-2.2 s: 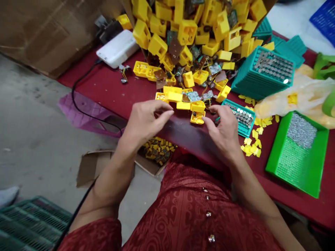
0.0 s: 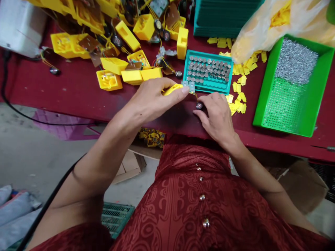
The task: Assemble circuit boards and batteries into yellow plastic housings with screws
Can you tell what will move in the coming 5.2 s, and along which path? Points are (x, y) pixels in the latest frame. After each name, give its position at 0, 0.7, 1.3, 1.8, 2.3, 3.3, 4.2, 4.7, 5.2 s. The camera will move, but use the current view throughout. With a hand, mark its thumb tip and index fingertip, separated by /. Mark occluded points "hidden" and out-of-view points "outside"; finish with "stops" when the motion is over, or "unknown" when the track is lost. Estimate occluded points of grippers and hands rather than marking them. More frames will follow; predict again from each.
yellow plastic housing: (173, 89) (181, 98) (175, 109) (172, 115) (161, 99) (199, 104) (196, 111) (192, 116) (183, 114)
circuit board with wired speaker: (189, 86) (193, 99) (190, 102) (189, 111) (177, 80) (204, 85) (208, 97) (211, 100) (188, 104)
left hand: (190, 88)/(175, 101) (196, 84)/(186, 98) (191, 95)/(183, 110) (186, 96)/(180, 110) (166, 76)/(172, 90) (200, 93)/(204, 92) (212, 114)/(202, 103) (203, 119)/(206, 105) (188, 114)/(190, 104)
right hand: (197, 110)/(197, 104) (214, 103)/(210, 100) (202, 121)/(200, 115) (204, 121)/(202, 127) (190, 57)/(191, 67) (205, 106)/(201, 107) (226, 103)/(224, 94) (215, 100)/(207, 90) (196, 111)/(188, 107)

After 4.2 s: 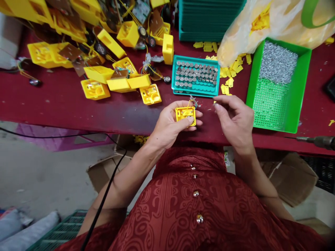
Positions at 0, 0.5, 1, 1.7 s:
yellow plastic housing: (185, 116) (181, 122) (173, 120) (169, 121)
circuit board with wired speaker: (195, 102) (198, 106) (179, 111) (171, 135)
left hand: (200, 118)/(191, 107) (191, 124)/(194, 109) (176, 120)/(179, 109) (175, 124)/(174, 107)
right hand: (214, 106)/(211, 98) (201, 105)/(193, 96) (183, 118)/(175, 114) (179, 134)/(170, 139)

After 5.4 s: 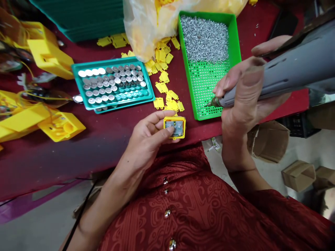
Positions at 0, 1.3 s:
yellow plastic housing: (174, 128) (210, 125)
circuit board with wired speaker: (176, 128) (209, 125)
left hand: (182, 125)/(174, 114) (203, 129)/(222, 117)

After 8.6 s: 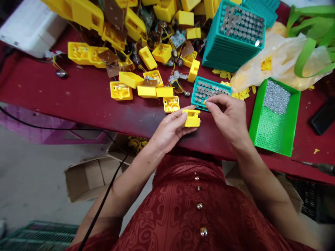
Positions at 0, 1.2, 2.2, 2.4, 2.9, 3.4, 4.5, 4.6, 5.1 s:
yellow plastic housing: (192, 118) (191, 119) (187, 113) (189, 118) (201, 118) (201, 121) (209, 128) (209, 131) (202, 122)
silver button battery: (205, 102) (190, 115) hidden hidden hidden hidden (206, 124) (206, 128) (199, 119)
silver button battery: hidden hidden hidden hidden (202, 116) hidden (209, 125) (210, 128) (204, 119)
left hand: (191, 111)/(196, 108) (191, 113)/(193, 109) (188, 108)/(188, 106) (195, 112)/(192, 106) (208, 123)/(202, 109) (204, 126)/(203, 113) (211, 130)/(212, 121) (214, 134)/(213, 125) (206, 123)/(205, 115)
right hand: (205, 103)/(201, 104) (202, 111)/(206, 112) (203, 96)/(196, 102) (209, 102)/(206, 106) (205, 117)/(204, 119) (203, 121)/(213, 119) (217, 127)/(216, 130) (219, 129)/(217, 132) (222, 120)/(223, 121)

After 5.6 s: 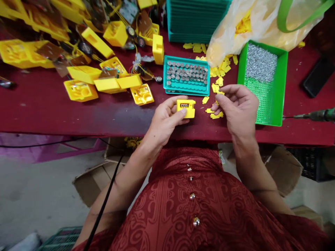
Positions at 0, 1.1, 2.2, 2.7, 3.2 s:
yellow plastic housing: (186, 109) (182, 106) (182, 110) (194, 118) (211, 119)
small yellow battery cover: (220, 93) (182, 104) hidden (196, 117) (217, 117)
right hand: (212, 95)/(216, 91) (187, 106)/(190, 105) (182, 106)/(181, 104) (197, 115)/(196, 113) unknown

